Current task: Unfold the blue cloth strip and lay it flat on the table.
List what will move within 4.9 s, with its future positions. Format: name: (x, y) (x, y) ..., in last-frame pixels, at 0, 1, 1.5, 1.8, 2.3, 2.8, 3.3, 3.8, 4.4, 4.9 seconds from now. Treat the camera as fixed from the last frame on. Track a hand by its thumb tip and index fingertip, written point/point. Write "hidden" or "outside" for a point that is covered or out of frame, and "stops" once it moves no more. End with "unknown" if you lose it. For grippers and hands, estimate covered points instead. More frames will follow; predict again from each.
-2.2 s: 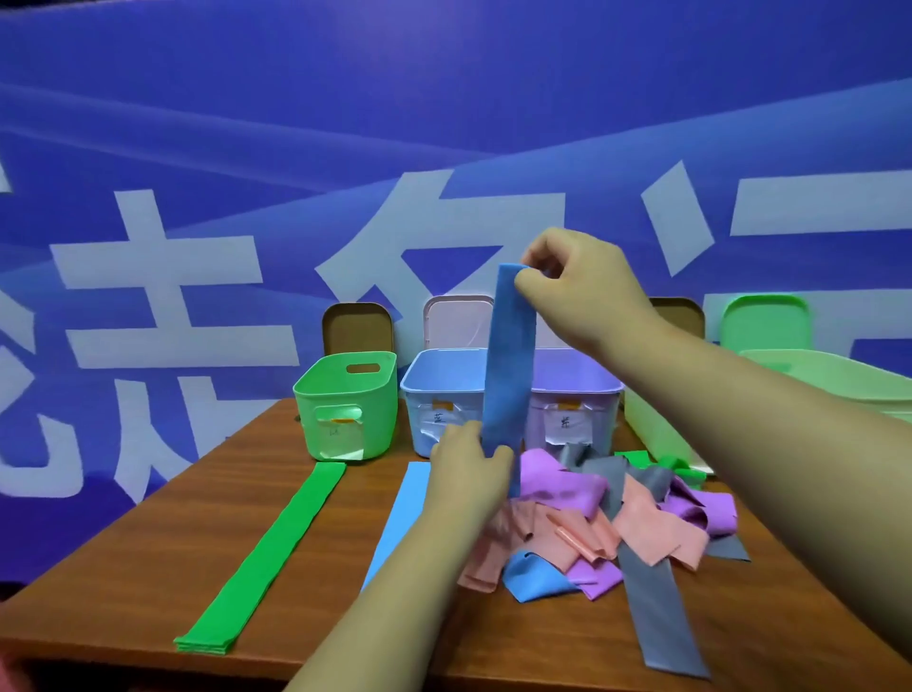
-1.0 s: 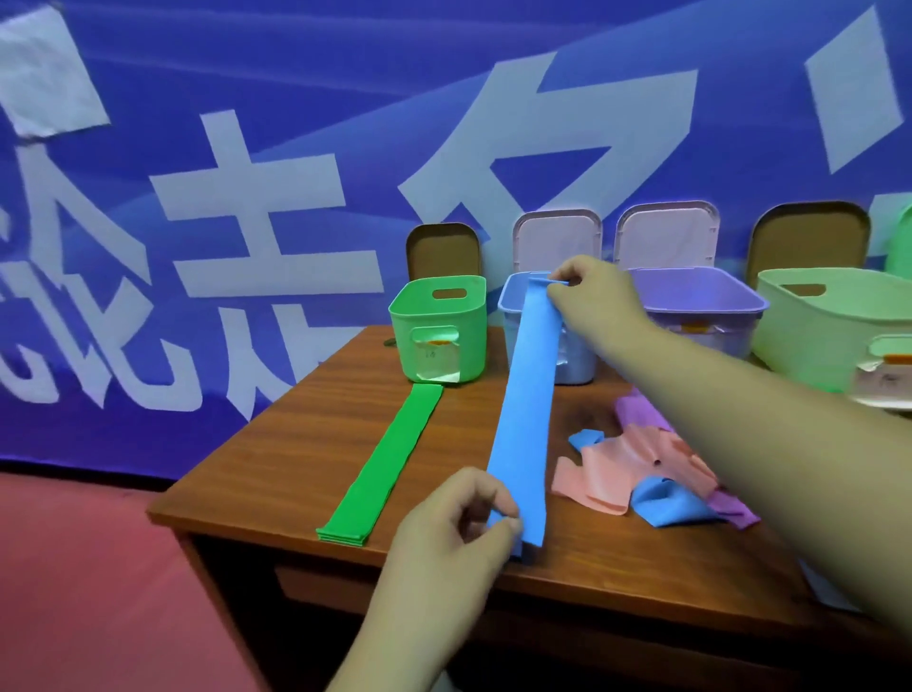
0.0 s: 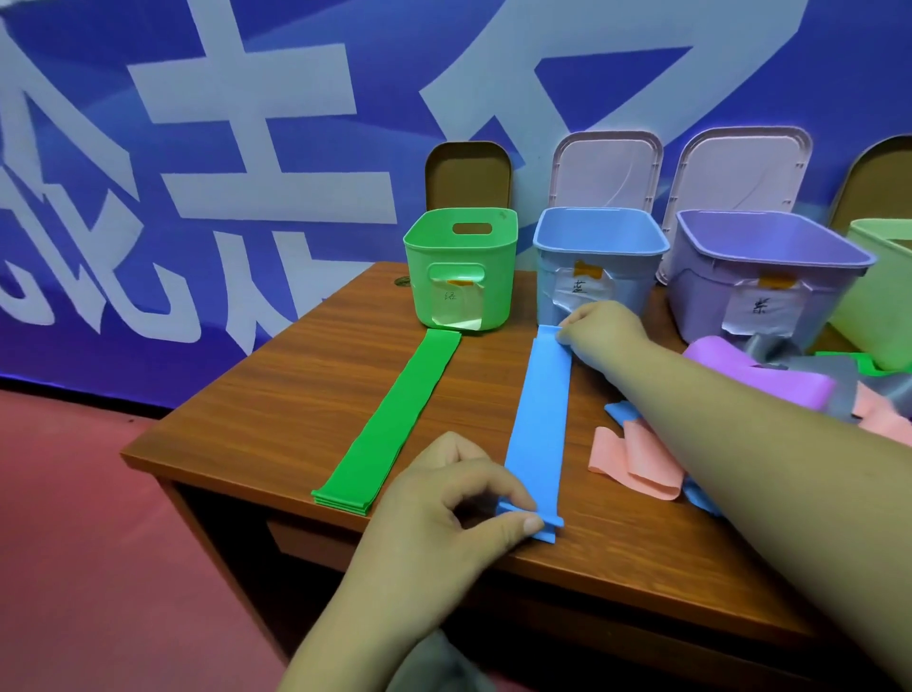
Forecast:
blue cloth strip: (543, 414) (543, 434) (573, 449) stops
blue cloth strip: (698, 495) (698, 495) (698, 495) (698, 495) (714, 483) (730, 429) (763, 316) (834, 231) (701, 290) (581, 369)
left hand: (543, 526)/(536, 515) (529, 536)/(536, 524) (544, 484)/(550, 490) (635, 383)/(651, 384) (635, 370)/(647, 369) (694, 270)/(720, 267) (776, 299)/(765, 276) (769, 319)/(770, 304) (640, 417)/(637, 345) (561, 517)/(551, 486)
right hand: (569, 331)/(565, 330) (561, 357)/(555, 329) (650, 336)/(635, 333) (677, 400)/(675, 407) (696, 414)/(697, 423) (719, 303)/(749, 316) (881, 160)/(875, 191) outside (804, 147)/(781, 153) (620, 274)/(627, 284)

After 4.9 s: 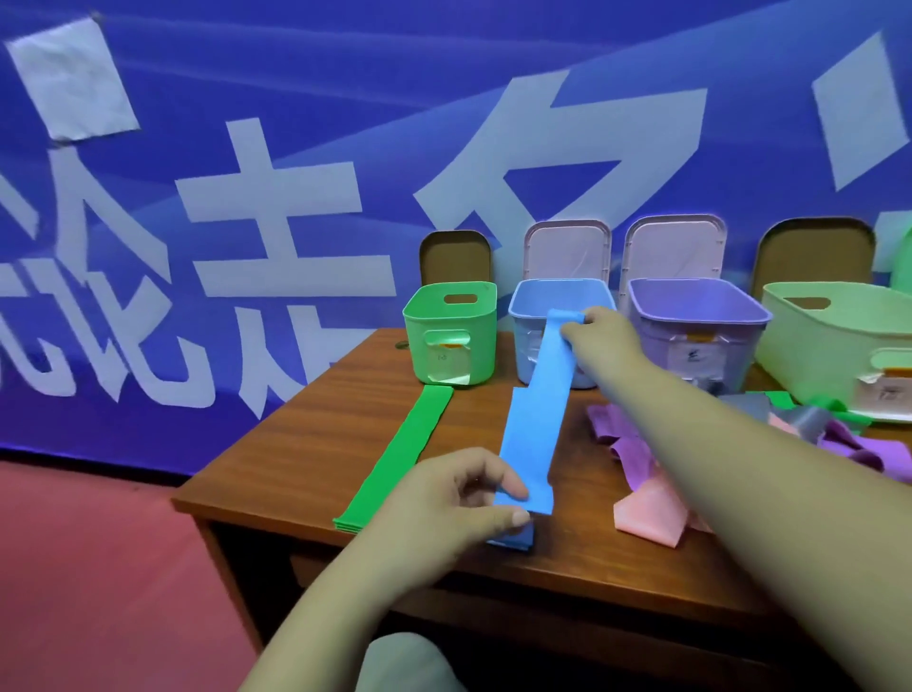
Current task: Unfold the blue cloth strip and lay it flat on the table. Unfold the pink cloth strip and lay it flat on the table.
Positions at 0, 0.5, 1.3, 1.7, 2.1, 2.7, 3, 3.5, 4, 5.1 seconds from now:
blue cloth strip: (543, 410) (521, 443) (518, 462) (519, 463) (518, 463) (522, 450) stops
pink cloth strip: (782, 425) (782, 425) (782, 425) (782, 425) (782, 425) (782, 425) (782, 425) (782, 425) (836, 476) (867, 442)
left hand: (525, 518)/(517, 496) (506, 522)/(503, 513) (504, 550)/(502, 520) (505, 544)/(502, 517) (506, 539)/(505, 519) (508, 504)/(518, 497) (670, 465)/(684, 467) (835, 423)/(815, 425) (842, 475)/(821, 437) (812, 432)/(850, 407)
right hand: (574, 335)/(579, 342) (539, 377)/(537, 381) (538, 389)/(539, 392) (546, 390)/(539, 376) (542, 394)/(528, 393) (552, 379)/(555, 389) (691, 379)/(690, 393) (860, 437)/(850, 445) (860, 430)/(849, 443) (881, 421)/(883, 429)

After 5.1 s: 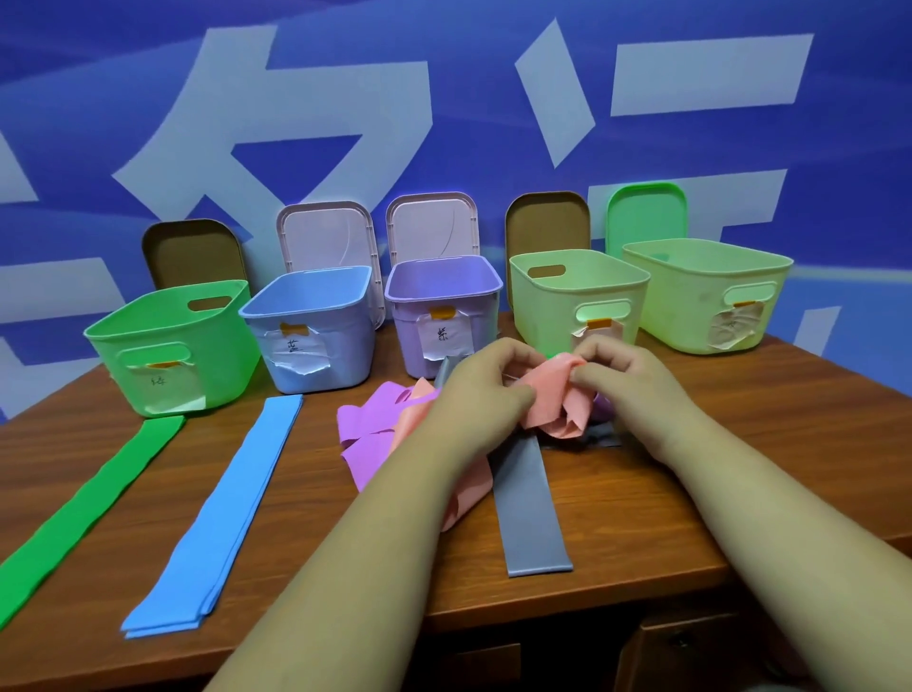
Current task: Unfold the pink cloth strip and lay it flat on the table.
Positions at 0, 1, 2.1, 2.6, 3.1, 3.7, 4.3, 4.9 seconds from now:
pink cloth strip: (556, 395) (557, 395) (709, 416) (723, 452) (744, 462) (750, 459) stops
pink cloth strip: (467, 488) (467, 488) (467, 488) (467, 488) (467, 488) (467, 488) (430, 480) (484, 408)
left hand: (519, 394)/(544, 364) (468, 314)/(463, 305) (648, 289)/(657, 279) (643, 342)/(661, 339) (662, 353)/(672, 358) (481, 332)/(497, 337) (420, 413)/(426, 418) (466, 311)/(489, 309)
right hand: (569, 372)/(573, 379) (565, 379)/(552, 389) (738, 403)/(741, 432) (764, 427)/(767, 436) (780, 431)/(774, 441) (594, 413)/(597, 431) (466, 453)/(486, 459) (528, 382)/(533, 407)

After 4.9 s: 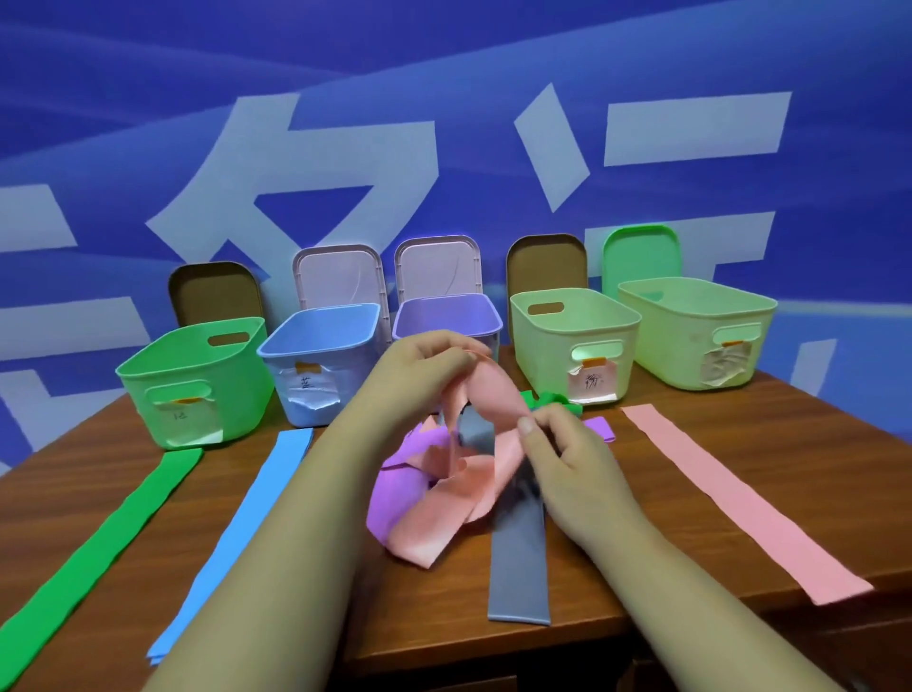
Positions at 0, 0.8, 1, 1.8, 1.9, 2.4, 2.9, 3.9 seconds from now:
pink cloth strip: (484, 442) (479, 474) (465, 481) (507, 487) (509, 473) (523, 339) (533, 313) (493, 327)
left hand: (465, 357)/(486, 355) (472, 395)/(473, 373) (474, 382)/(472, 383) (508, 404)/(514, 393) (501, 382)/(510, 376) (503, 231)/(514, 228) (499, 184)/(508, 183) (432, 184)/(447, 181)
right hand: (522, 423)/(527, 446) (541, 437)/(532, 409) (473, 474)/(484, 440) (529, 418)/(528, 439) (522, 423)/(526, 430) (502, 446)/(515, 412) (519, 434)/(524, 421) (546, 410)/(543, 439)

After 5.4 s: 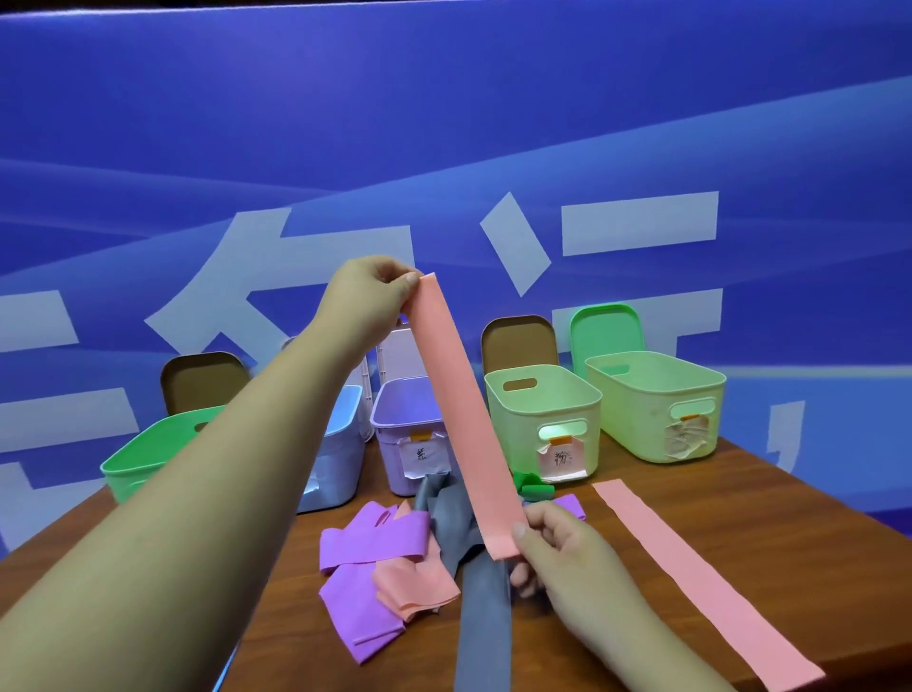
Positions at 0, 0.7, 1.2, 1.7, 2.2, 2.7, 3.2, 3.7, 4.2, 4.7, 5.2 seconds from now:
pink cloth strip: (465, 417) (681, 528) (687, 571) (691, 578) (689, 575) (687, 573) (686, 572) (702, 583) stops
purple cloth strip: (373, 541) (373, 541) (373, 541) (373, 541) (373, 541) (373, 541) (373, 541) (373, 541) (407, 539) (392, 527) (316, 550)
left hand: (411, 273)/(419, 283) (599, 387)/(598, 393) (611, 458)/(611, 452) (599, 469)/(601, 472) (595, 470)/(602, 471) (593, 470)/(599, 474) (596, 469)/(604, 470) (543, 438)/(540, 452) (405, 512)/(409, 512) (381, 519)/(390, 497) (448, 588)/(437, 540)
right hand: (519, 525)/(503, 531) (776, 612)/(768, 608) (775, 636)/(766, 624) (755, 626)/(780, 617) (711, 616)/(749, 592) (715, 611)/(745, 588) (705, 609)/(736, 571) (574, 557)/(588, 523) (479, 539)/(476, 536) (468, 558)/(470, 564) (463, 563)/(467, 567)

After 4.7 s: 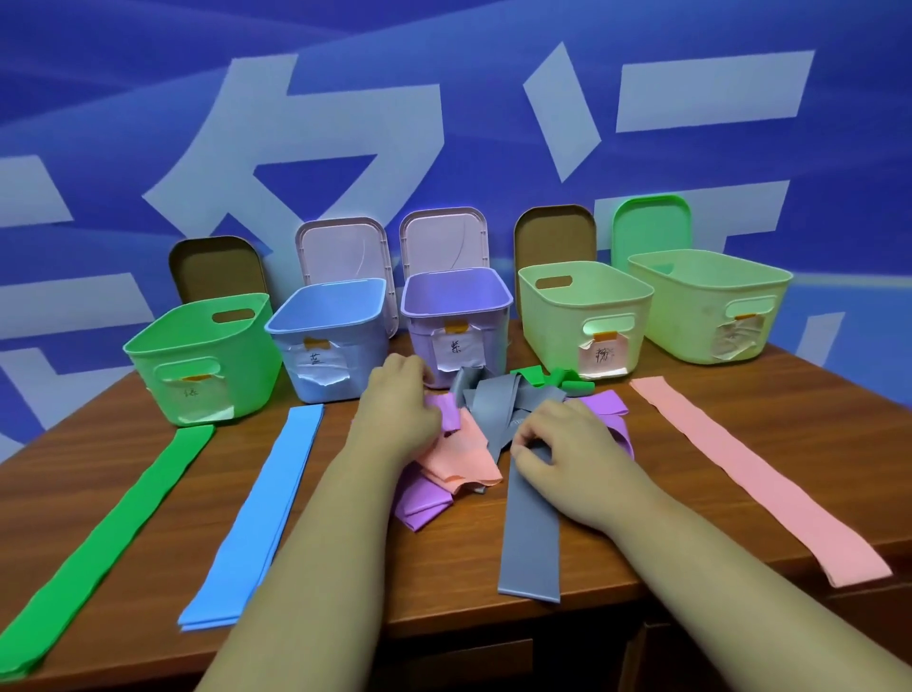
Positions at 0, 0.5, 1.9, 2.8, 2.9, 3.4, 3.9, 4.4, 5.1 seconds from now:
pink cloth strip: (462, 457) (474, 462) (520, 415) (522, 406) (513, 398) (518, 302) (552, 308) (592, 304) (760, 434)
purple cloth strip: (439, 414) (369, 430) stops
left hand: (422, 408)/(430, 387) (496, 472)/(480, 429) (506, 402)/(508, 370) (519, 369)/(528, 363) (519, 346)/(528, 342) (527, 203)/(537, 205) (528, 160)/(538, 165) (533, 154)/(541, 161) (661, 331)/(662, 335)
right hand: (517, 446)/(519, 451) (512, 449)/(515, 454) (579, 393)/(567, 412) (559, 395)/(554, 415) (547, 396)/(545, 414) (524, 416)/(534, 373) (552, 391)/(542, 400) (617, 373)/(603, 395) (826, 460)/(817, 479)

